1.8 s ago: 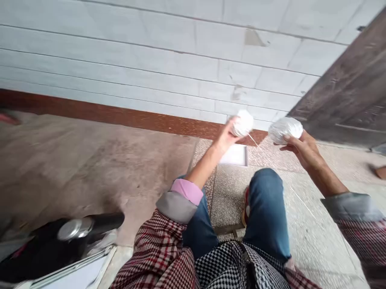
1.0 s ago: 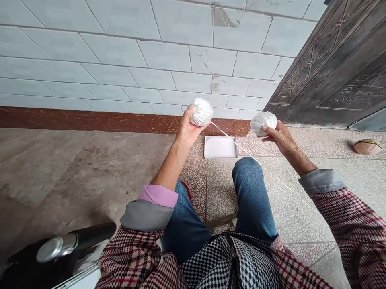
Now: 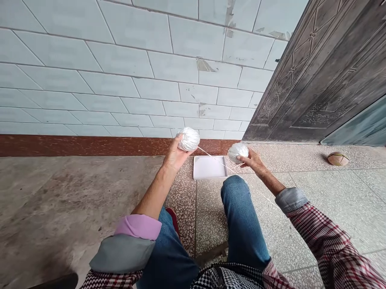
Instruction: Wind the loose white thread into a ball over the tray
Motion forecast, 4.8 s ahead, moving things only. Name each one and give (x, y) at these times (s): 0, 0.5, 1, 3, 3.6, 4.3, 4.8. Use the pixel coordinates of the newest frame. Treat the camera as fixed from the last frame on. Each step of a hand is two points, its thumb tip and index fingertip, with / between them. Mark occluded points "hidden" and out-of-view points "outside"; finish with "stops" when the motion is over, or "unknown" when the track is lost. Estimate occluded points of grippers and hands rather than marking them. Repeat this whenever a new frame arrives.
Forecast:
white thread ball: (189, 139) (181, 137) (190, 145) (197, 146) (199, 146) (207, 149) (195, 144)
white thread ball: (238, 153) (237, 153) (229, 162) (215, 166) stops
left hand: (182, 133)/(183, 132) (177, 132)/(175, 132) (185, 139)/(186, 139) (193, 139)/(191, 139) (200, 144)/(196, 141) (200, 145)/(207, 140) (203, 150)/(195, 139)
right hand: (235, 156)/(238, 150) (234, 157)/(237, 152) (223, 165)/(231, 161) unknown

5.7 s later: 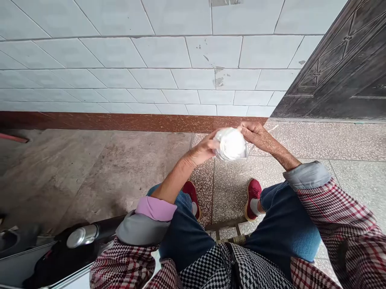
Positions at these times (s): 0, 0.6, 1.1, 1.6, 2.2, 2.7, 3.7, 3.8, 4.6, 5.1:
white thread ball: (230, 144) (202, 115) (229, 139) (216, 128) (214, 148) (216, 153) hidden hidden (225, 142) hidden
white thread ball: (233, 147) (233, 147) (233, 147) (233, 147) (233, 147) (237, 149) (252, 136) (251, 137) (237, 158) (243, 142)
left hand: (220, 146)/(230, 133) (204, 114)/(201, 105) (221, 135)/(230, 128) (220, 132)/(215, 120) (215, 143)/(209, 143) (218, 151)/(214, 148) (255, 137)/(253, 133) (253, 136)/(252, 134) (237, 162)/(238, 149) (243, 141)/(244, 131)
right hand: (235, 128)/(243, 138) (225, 141)/(228, 150) (236, 128)/(244, 138) (229, 137)/(235, 145) (242, 144)/(240, 141) (235, 153)/(239, 146) (253, 146)/(250, 129) (257, 145)/(250, 133) (268, 133)/(265, 141) (252, 156)/(253, 161)

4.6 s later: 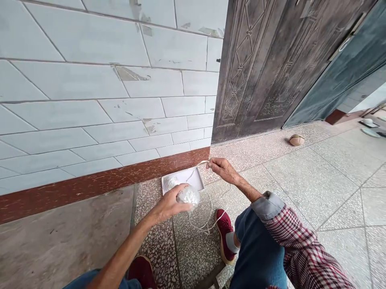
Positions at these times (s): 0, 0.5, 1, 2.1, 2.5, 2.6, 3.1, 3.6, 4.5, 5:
white thread ball: (188, 197) (185, 181) (184, 178) (188, 189) (174, 178) (172, 177) (170, 174) (172, 176) (182, 192) (183, 188)
left hand: (190, 201)/(189, 185) (185, 180)/(188, 167) (181, 179)/(183, 167) (193, 187)/(192, 176) (175, 176)/(174, 166) (179, 180)/(171, 166) (167, 176)/(174, 165) (168, 179)/(177, 167) (180, 193)/(180, 180) (175, 189)/(180, 176)
right hand: (207, 164)/(208, 170) (206, 187)/(208, 191) (204, 184)/(195, 181) (191, 179)/(200, 183) (183, 191)/(191, 196) (182, 198)/(190, 204) (181, 194)/(191, 198) (179, 188)/(190, 192) (185, 174)/(194, 179) (185, 174)/(195, 178)

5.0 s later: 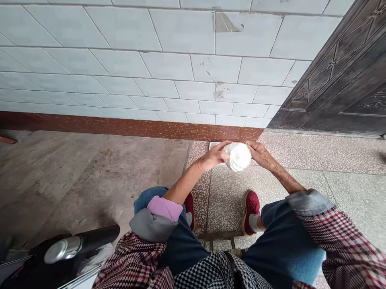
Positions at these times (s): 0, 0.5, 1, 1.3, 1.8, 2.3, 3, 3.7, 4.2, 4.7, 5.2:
white thread ball: (238, 157) (232, 159) (239, 149) (243, 140) (237, 151) (239, 154) (239, 155) (194, 137) (202, 129) (183, 126) (218, 134)
left hand: (229, 155)/(233, 146) (232, 159)/(233, 150) (239, 151)/(233, 145) (232, 160)/(225, 153) (223, 158)/(218, 150) (218, 157)/(214, 148) (239, 161)/(241, 150) (196, 131)/(195, 135) (204, 129)/(201, 120) (180, 117)/(182, 116) (211, 122)/(222, 127)
right hand: (241, 145)/(245, 153) (237, 151)/(245, 157) (239, 147)/(237, 147) (238, 143)/(243, 136) (235, 155)/(238, 146) (244, 154)/(242, 147) (243, 155)/(243, 156) (304, 127)/(296, 136) (225, 145)/(220, 138) (276, 136)/(278, 142) (240, 141)/(233, 133)

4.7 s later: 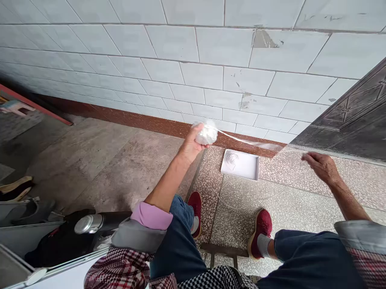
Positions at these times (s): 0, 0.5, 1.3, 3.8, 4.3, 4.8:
white thread ball: (206, 132) (238, 146) (232, 154) (203, 134) (240, 151) (216, 139)
left hand: (205, 124)/(206, 123) (235, 134)/(243, 139) (230, 149)/(233, 144) (200, 126)/(202, 128) (236, 139)/(246, 142) (216, 129)/(216, 131)
right hand: (300, 155)/(302, 162) (260, 155)/(253, 146) (305, 153)/(306, 158) (293, 163)/(290, 160) (263, 153)/(265, 159) (308, 161)/(311, 167)

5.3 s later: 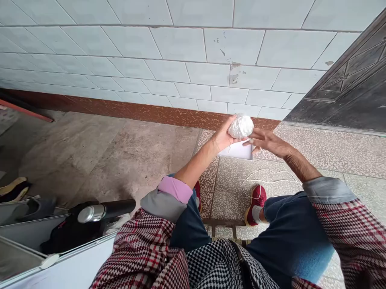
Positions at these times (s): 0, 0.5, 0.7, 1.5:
white thread ball: (241, 127) (243, 144) (241, 148) (196, 165)
left hand: (236, 112)/(240, 115) (238, 135)/(243, 140) (238, 142)/(243, 147) (214, 113)/(215, 115)
right hand: (248, 141)/(242, 133) (250, 156)/(250, 161) (253, 158)/(253, 164) unknown

